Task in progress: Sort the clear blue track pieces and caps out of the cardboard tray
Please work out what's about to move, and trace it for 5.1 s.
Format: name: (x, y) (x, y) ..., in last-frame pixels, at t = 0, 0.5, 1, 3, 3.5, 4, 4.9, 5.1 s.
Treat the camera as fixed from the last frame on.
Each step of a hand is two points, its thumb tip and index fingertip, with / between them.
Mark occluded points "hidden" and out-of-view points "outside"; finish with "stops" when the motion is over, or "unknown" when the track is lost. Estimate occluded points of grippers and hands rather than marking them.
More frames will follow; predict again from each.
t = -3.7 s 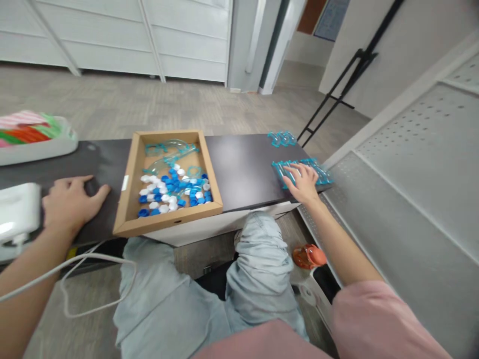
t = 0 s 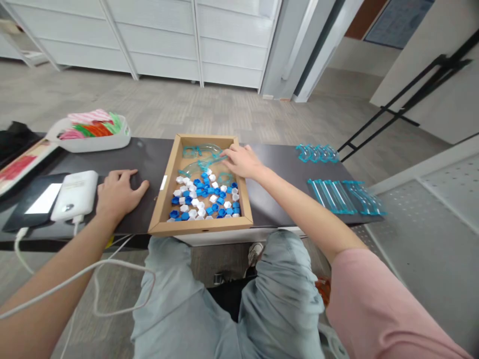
clear blue straight track piece: (212, 161) (211, 162) (239, 148) (309, 195) stops
clear blue short curved track piece: (190, 168) (190, 168) (190, 168) (190, 168) (190, 168) (190, 168) (264, 170) (267, 165)
right hand: (225, 161)/(222, 156) (211, 160)/(209, 159) (237, 145)/(245, 149) (298, 206)/(293, 193) (208, 180)/(203, 166) (212, 177)/(210, 164) (263, 177)/(262, 168) (264, 173)/(267, 170)

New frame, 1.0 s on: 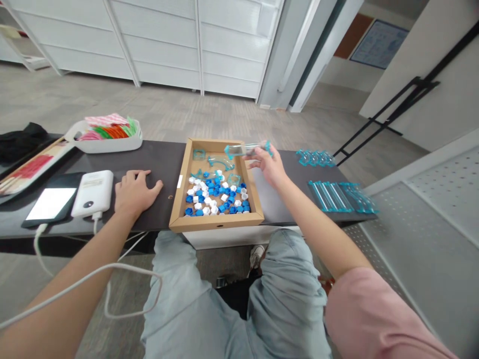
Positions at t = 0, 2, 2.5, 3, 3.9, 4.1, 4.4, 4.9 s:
clear blue straight track piece: (249, 151) (312, 195) stops
clear blue short curved track piece: (201, 177) (201, 177) (201, 177) (201, 177) (268, 172) (270, 167) (276, 165) (288, 155)
right hand: (252, 147)/(254, 151) (301, 204)/(296, 193) (218, 180)/(212, 168) (222, 177)/(220, 165) (267, 178)/(265, 171) (268, 174)/(270, 172) (275, 171)/(275, 164) (289, 161)/(284, 154)

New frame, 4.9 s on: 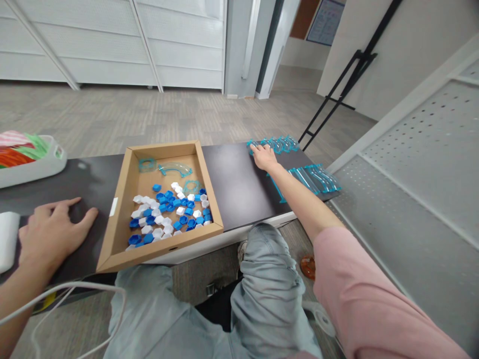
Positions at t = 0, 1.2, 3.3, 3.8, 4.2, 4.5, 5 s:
clear blue short curved track piece: (174, 169) (169, 170) (250, 147) (256, 147) (252, 149) stops
right hand: (254, 154)/(249, 147) (173, 179)/(172, 173) (235, 157)/(249, 148) (236, 158)/(248, 145) (224, 157)/(223, 148) (221, 162)/(219, 162) (233, 159)/(240, 153)

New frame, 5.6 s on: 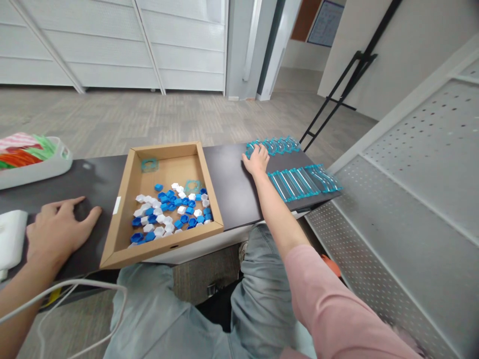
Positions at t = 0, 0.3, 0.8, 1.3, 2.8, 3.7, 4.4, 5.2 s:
clear blue ring cap: (192, 186) (192, 186) (192, 186) (192, 186) (192, 186) (190, 180) (231, 156) (220, 164)
right hand: (244, 156)/(254, 146) (245, 156)/(250, 151) (245, 156)/(248, 151) (250, 156)/(251, 152) (220, 166)/(218, 167) (189, 188)/(189, 177) (238, 145)/(226, 150) (213, 168)/(215, 159)

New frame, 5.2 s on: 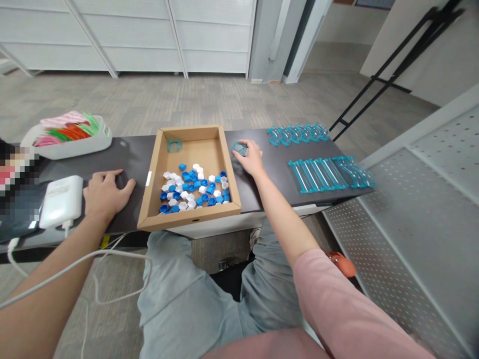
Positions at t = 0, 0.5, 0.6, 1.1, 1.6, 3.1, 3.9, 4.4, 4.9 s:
clear blue ring cap: (240, 149) (277, 163) (279, 165) (281, 174) (282, 184) stops
clear blue ring cap: (174, 146) (174, 146) (174, 146) (174, 146) (177, 150) (277, 170) stops
right hand: (232, 153)/(235, 143) (269, 170)/(272, 160) (273, 171)/(278, 161) (225, 159)/(224, 150) (180, 156)/(180, 152) (279, 172)/(274, 165) (280, 180)/(275, 174) (290, 178)/(288, 174) (266, 249)/(260, 245)

